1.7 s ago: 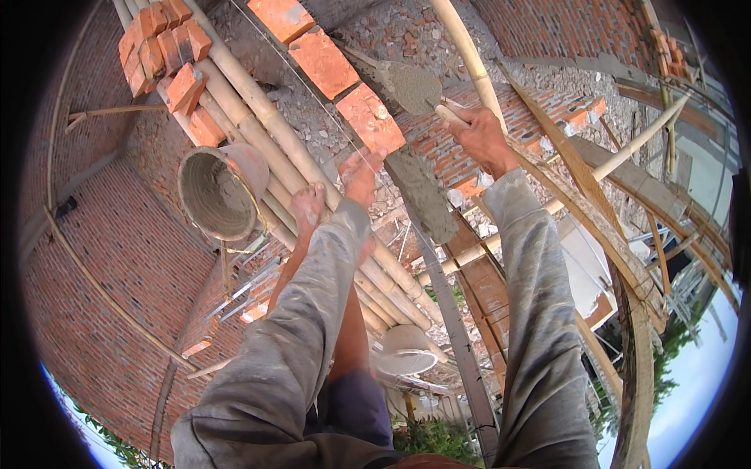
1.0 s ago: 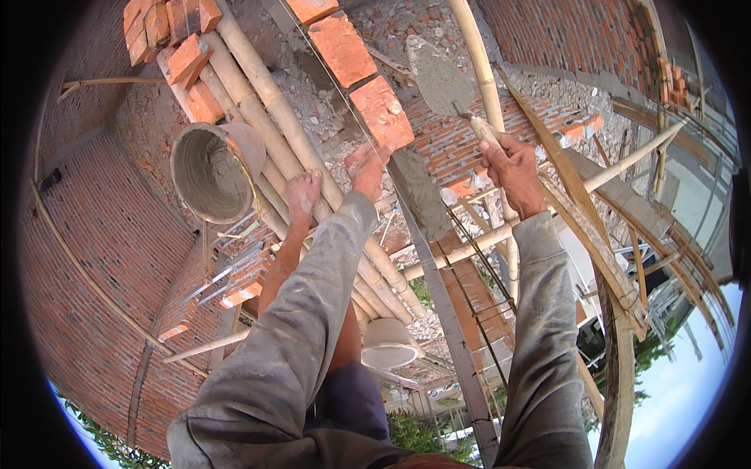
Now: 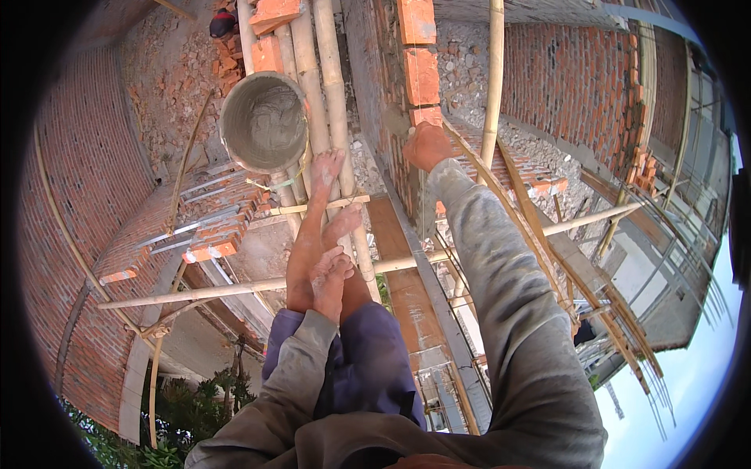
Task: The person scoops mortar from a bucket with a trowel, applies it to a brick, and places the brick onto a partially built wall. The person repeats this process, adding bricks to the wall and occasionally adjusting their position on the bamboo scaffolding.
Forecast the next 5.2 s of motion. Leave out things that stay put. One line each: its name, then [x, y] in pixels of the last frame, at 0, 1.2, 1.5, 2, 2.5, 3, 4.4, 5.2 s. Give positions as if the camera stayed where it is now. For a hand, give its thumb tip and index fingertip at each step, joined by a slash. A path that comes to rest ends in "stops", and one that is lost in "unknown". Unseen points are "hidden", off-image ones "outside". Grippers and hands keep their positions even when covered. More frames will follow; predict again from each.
metal trowel with wooden handle: [401, 129] [353, 161] [349, 151] [344, 94] [273, 71] [275, 85] outside [370, 10]
white mortar bucket: [265, 122] [266, 126] [287, 108] [282, 87] [249, 9] [241, 11] [266, 110] [283, 54]
left hand: [344, 259]/[342, 249] [236, 154]/[234, 150] [261, 143]/[250, 142] [249, 101]/[243, 98] [213, 57]/[219, 44] [218, 58]/[214, 51] [229, 175]/[229, 152] [246, 121]/[246, 108]
right hand: [410, 143]/[419, 136] [394, 225]/[394, 220] [384, 211]/[388, 195] [391, 157]/[392, 133] [338, 84]/[332, 71] [330, 94]/[334, 94] outside [424, 48]/[421, 38]

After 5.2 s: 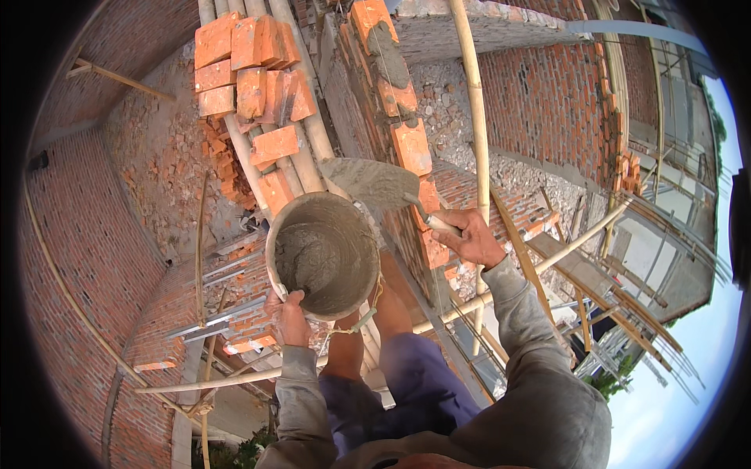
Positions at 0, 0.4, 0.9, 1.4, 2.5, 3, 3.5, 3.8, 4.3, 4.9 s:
metal trowel with wooden handle: [380, 185] [342, 206] [319, 243] [365, 193] [389, 25] [363, 212] [334, 211] [338, 220] [322, 265] [438, 132]
white mortar bucket: [323, 254] [322, 222] [319, 229] [312, 215] [317, 290] [318, 242] [304, 235] [310, 255] [315, 244] [296, 277]
left hand: [300, 295]/[295, 283] [298, 245]/[293, 246] [285, 258]/[282, 243] [282, 263]/[269, 240] [297, 333]/[286, 316] [299, 283]/[295, 269] [280, 261]/[273, 261] [296, 268]/[286, 271] [271, 262]/[267, 260] [274, 312]/[257, 298]
right hand: [434, 227]/[429, 212] [380, 248]/[380, 245] [368, 263]/[361, 252] [434, 234]/[421, 219] [403, 75]/[406, 68] [431, 239]/[422, 217] [384, 258]/[381, 242] [372, 247]/[373, 241] [386, 285]/[378, 273] [450, 191]/[454, 181]

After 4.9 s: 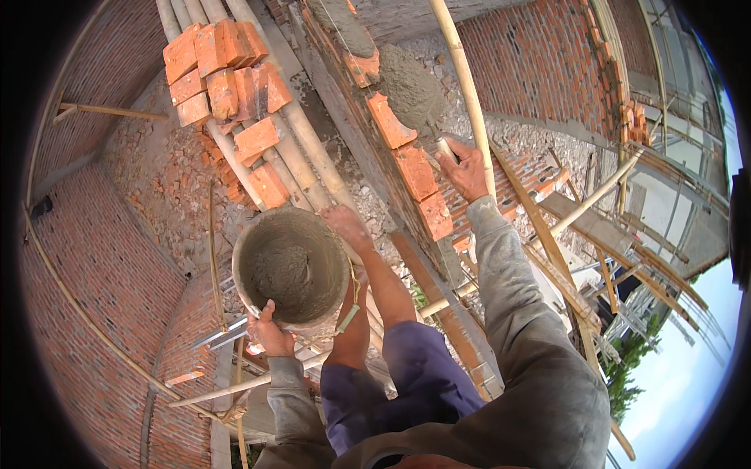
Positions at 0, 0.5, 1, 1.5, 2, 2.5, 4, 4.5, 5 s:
metal trowel with wooden handle: [413, 94] [391, 87] [408, 100] [423, 59] [308, 178] [302, 172] [332, 200] [385, 13] outside
white mortar bucket: [291, 266] [315, 278] [313, 262] [303, 266] [288, 214] [265, 197] [275, 218] [279, 319] [276, 327]
left hand: [272, 304]/[255, 293] [296, 317]/[282, 302] [295, 306]/[284, 294] [283, 308]/[275, 296] [267, 253]/[264, 248] [246, 221]/[241, 221] [242, 269]/[232, 253] [264, 352]/[250, 339] [270, 367]/[258, 358]
right hand: [436, 153]/[440, 142] [406, 145]/[411, 127] [434, 126]/[429, 131] [456, 103]/[453, 112] [362, 228]/[348, 206] [352, 203]/[349, 197] [408, 231]/[400, 218] [403, 64]/[403, 73] [366, 39]/[372, 41]

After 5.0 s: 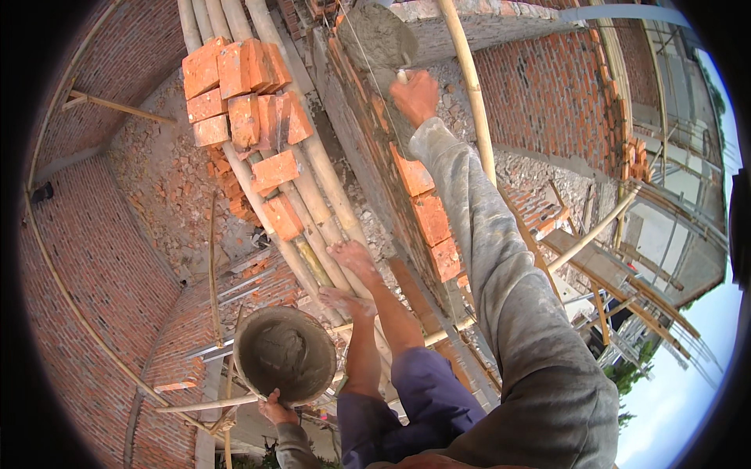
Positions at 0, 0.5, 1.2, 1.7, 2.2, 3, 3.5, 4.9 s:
metal trowel with wooden handle: [387, 40] [403, 90] [395, 47] [472, 158] [318, 85] [365, 75] [419, 168] [458, 318]
white mortar bucket: [284, 355] [293, 344] [288, 345] [309, 344] [313, 353] [316, 355] [311, 348] [384, 429]
left hand: [277, 393]/[264, 384] [280, 383]/[266, 372] [278, 383]/[264, 372] [297, 383]/[286, 372] [310, 393]/[298, 384] [314, 396]/[302, 389] [304, 389]/[291, 379] outside
right hand: [397, 84]/[402, 86] [401, 144]/[404, 138] [390, 91]/[401, 83] [477, 224]/[478, 222] [376, 89]/[387, 88] [395, 47]/[396, 37] [470, 161]/[471, 156] [463, 382]/[474, 367]

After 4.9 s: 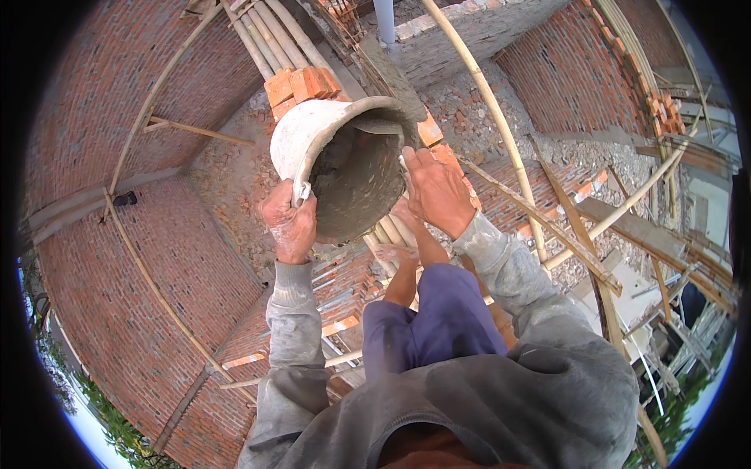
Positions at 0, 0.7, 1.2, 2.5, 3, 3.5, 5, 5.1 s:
metal trowel with wooden handle: [381, 129] [403, 148] [374, 204] [450, 152] [447, 156] [432, 155] [478, 150] [444, 171]
white mortar bucket: [344, 164] [361, 164] [381, 173] [368, 240] [356, 243] [357, 254] [363, 220] [365, 204]
left hand: [305, 194]/[296, 203] [338, 177]/[327, 182] [340, 186]/[337, 189] [347, 260]/[341, 254] [339, 264]/[333, 258] [337, 273]/[332, 270] [338, 240]/[335, 234] [336, 224]/[336, 222]
right hand: [413, 191]/[412, 172] [408, 186]/[413, 183] [411, 225]/[420, 234] [453, 184]/[457, 180] [444, 185]/[436, 186] [423, 173]/[413, 178] [479, 192]/[482, 195] [462, 206]/[462, 205]

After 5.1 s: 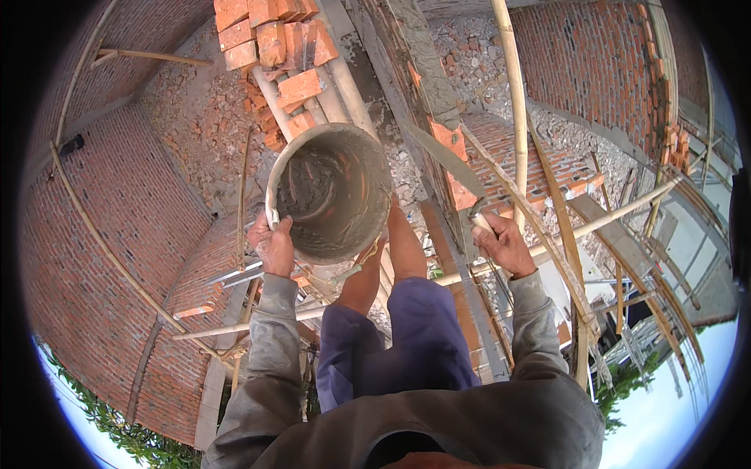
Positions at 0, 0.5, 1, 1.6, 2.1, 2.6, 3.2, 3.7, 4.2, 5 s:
metal trowel with wooden handle: [455, 168] [280, 198] [92, 253] hidden outside hidden hidden hidden outside [472, 212]
white mortar bucket: [329, 192] [265, 193] [140, 401] hidden hidden hidden hidden hidden hidden [235, 262]
left hand: [286, 220]/[285, 219] [195, 239]/[192, 222] [120, 395]/[115, 398] unknown
right hand: [470, 230]/[468, 221] [359, 252]/[356, 221] [294, 361]/[267, 309] outside outside outside outside unknown

